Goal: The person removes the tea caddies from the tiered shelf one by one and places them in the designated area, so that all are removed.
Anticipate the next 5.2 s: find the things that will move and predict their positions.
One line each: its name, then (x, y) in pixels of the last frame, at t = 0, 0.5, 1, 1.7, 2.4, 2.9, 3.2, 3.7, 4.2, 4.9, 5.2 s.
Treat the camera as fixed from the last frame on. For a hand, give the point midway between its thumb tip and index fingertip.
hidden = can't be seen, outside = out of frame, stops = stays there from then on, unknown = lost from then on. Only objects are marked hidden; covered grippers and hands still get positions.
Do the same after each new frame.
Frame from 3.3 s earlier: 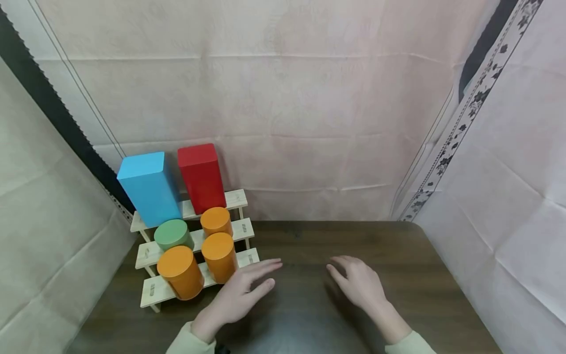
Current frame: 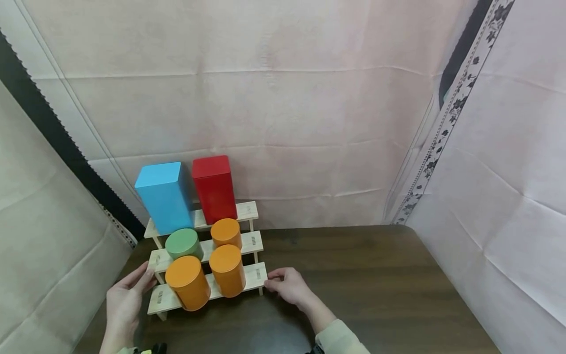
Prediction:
left hand: (148, 265) (157, 260) (160, 255) (159, 255) (165, 275) (163, 283) stops
right hand: (263, 282) (268, 283) (268, 281) (267, 281) (268, 276) (261, 260) (246, 256) (234, 257) (233, 258) (232, 260) (233, 263)

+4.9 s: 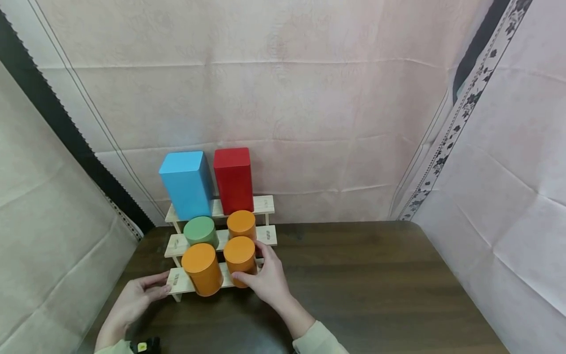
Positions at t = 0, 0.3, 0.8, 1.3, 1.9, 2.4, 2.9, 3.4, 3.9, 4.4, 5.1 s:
tall orange cylindrical tea caddy: (240, 261) (240, 261) (241, 261) (258, 264) (289, 256) (306, 245) (304, 237) (301, 235) (298, 232) stops
right hand: (239, 255) (240, 258) (241, 259) (258, 259) (289, 255) (307, 243) (304, 235) (300, 232) stops

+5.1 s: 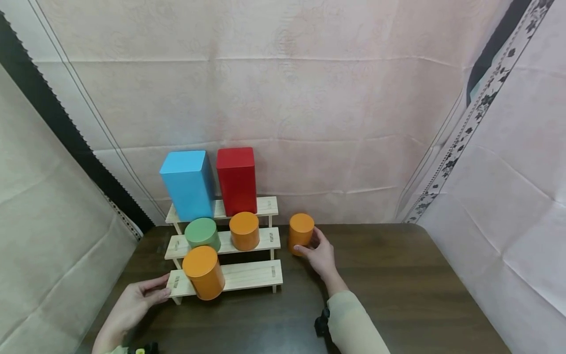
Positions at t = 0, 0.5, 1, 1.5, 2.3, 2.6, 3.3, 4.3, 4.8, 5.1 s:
right hand: (300, 236) (301, 236) (304, 236) (311, 238) (315, 241) (307, 244) (280, 253) (219, 269) (205, 271) (203, 272)

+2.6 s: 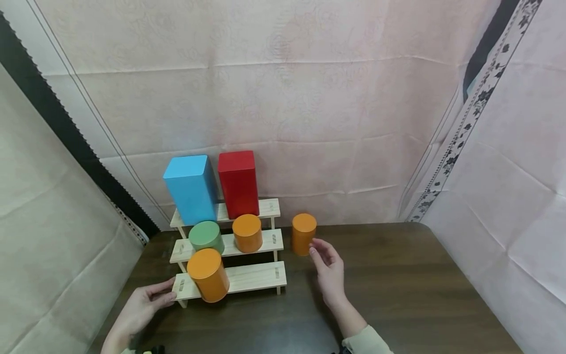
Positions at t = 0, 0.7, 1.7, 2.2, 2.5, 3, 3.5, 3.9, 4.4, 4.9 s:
tall orange cylindrical tea caddy: (208, 274) (208, 274) (208, 274) (209, 273) (209, 273) (213, 272) (243, 276) (294, 272) (330, 251) (342, 246)
right hand: (310, 244) (282, 253) (223, 270) (209, 273) (208, 274) (212, 273) (243, 274) (291, 273) (327, 253) (342, 246)

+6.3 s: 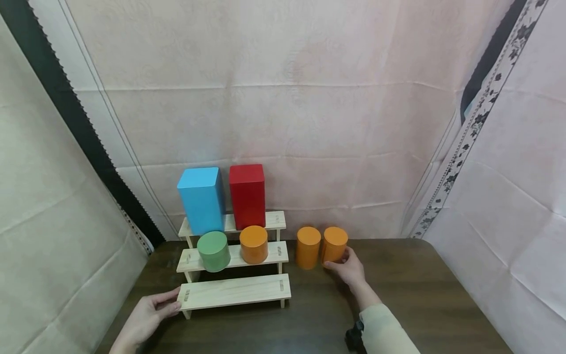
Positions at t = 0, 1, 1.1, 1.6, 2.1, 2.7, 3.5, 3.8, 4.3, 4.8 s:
right hand: (333, 253) (334, 250) (334, 249) (340, 242) (343, 237) (320, 238) (279, 243) (269, 243) (258, 241) (256, 237)

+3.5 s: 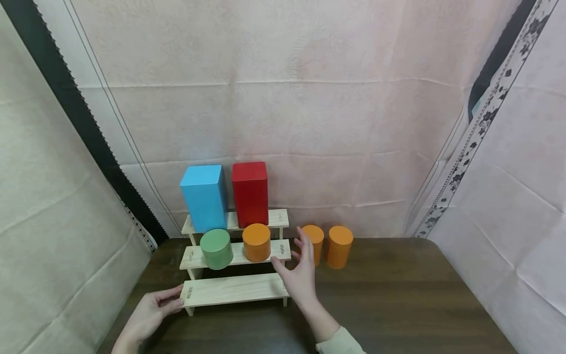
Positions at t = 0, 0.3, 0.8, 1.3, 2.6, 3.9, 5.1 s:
right hand: (282, 242) (271, 242) (261, 240) (259, 235) (256, 235) (252, 240) (254, 240)

